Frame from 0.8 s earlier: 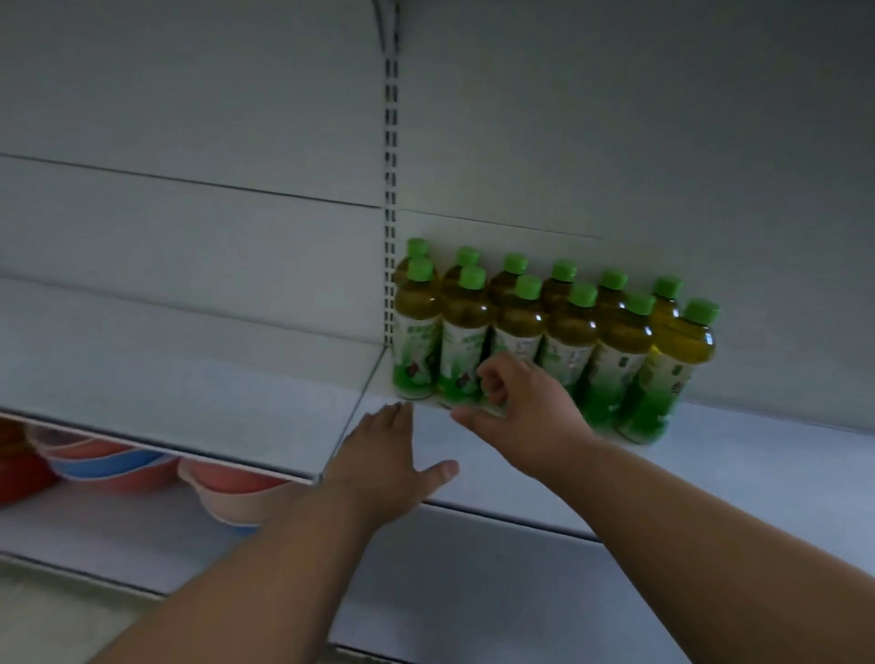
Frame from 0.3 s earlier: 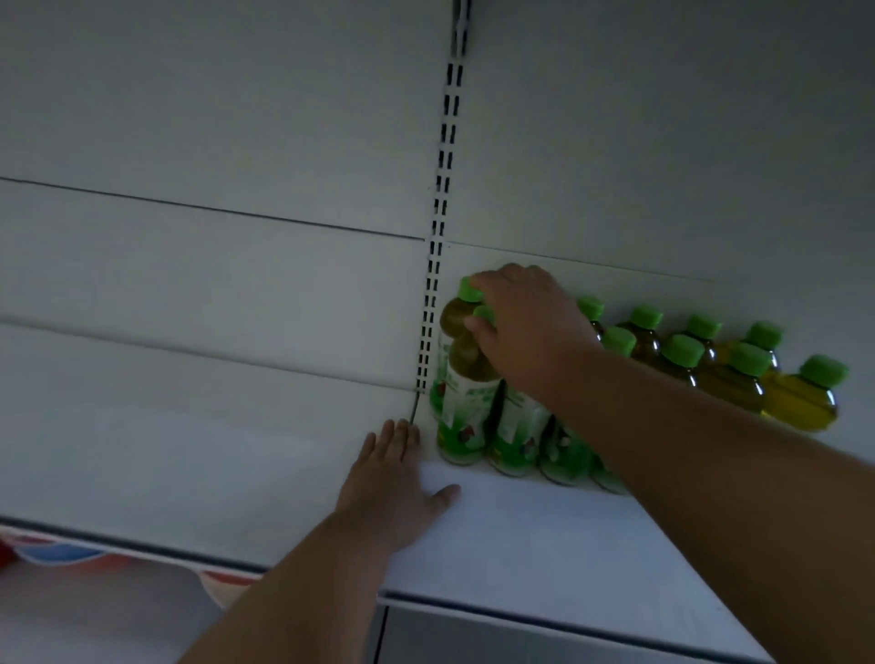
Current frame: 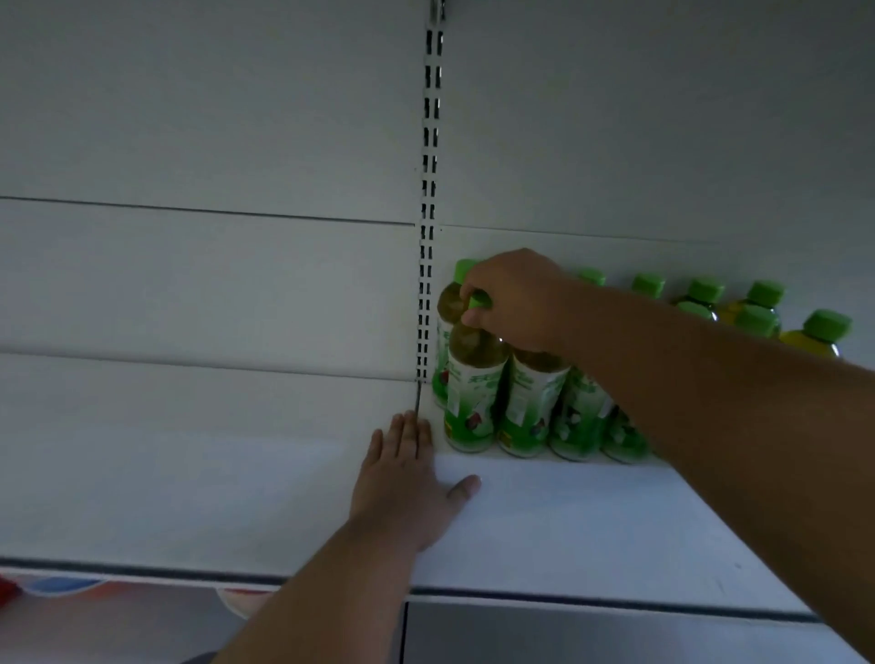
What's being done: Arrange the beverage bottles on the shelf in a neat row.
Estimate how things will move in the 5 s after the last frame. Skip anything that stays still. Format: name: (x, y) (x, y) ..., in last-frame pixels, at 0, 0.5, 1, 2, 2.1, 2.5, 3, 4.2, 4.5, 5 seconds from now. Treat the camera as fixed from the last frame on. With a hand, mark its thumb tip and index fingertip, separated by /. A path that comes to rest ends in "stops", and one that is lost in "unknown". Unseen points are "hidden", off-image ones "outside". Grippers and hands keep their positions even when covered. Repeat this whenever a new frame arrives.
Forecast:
green-capped tea bottle: (473, 381) (459, 380) (488, 397) stops
green-capped tea bottle: (533, 392) (533, 392) (533, 392) (523, 385) (526, 385) (548, 406) stops
green-capped tea bottle: (585, 408) (585, 408) (585, 408) (585, 408) (585, 408) (585, 408) (588, 384) (589, 395) stops
green-capped tea bottle: (628, 435) (628, 435) (628, 435) (628, 435) (628, 435) (628, 435) (628, 435) (651, 387) stops
green-capped tea bottle: (751, 326) (751, 326) (751, 326) (751, 326) (751, 326) (751, 326) (751, 326) (751, 326) (751, 326) (743, 385)
left hand: (475, 471)/(421, 408) (475, 472)/(421, 409) (493, 405)/(423, 326) (526, 392)/(480, 266) (530, 387)/(481, 263) (562, 310)/(508, 241) (581, 290)/(547, 264) (654, 289)/(620, 262) (660, 284)/(630, 263) (719, 317)/(664, 261)
right hand: (462, 310)/(465, 294) (444, 306)/(461, 293) (556, 299)/(558, 284) (526, 316)/(539, 304) (531, 318)/(554, 302) (625, 307)/(622, 284) (600, 311)/(605, 304) (668, 312)/(668, 311) (748, 296)/(736, 279) (743, 326)/(736, 317)

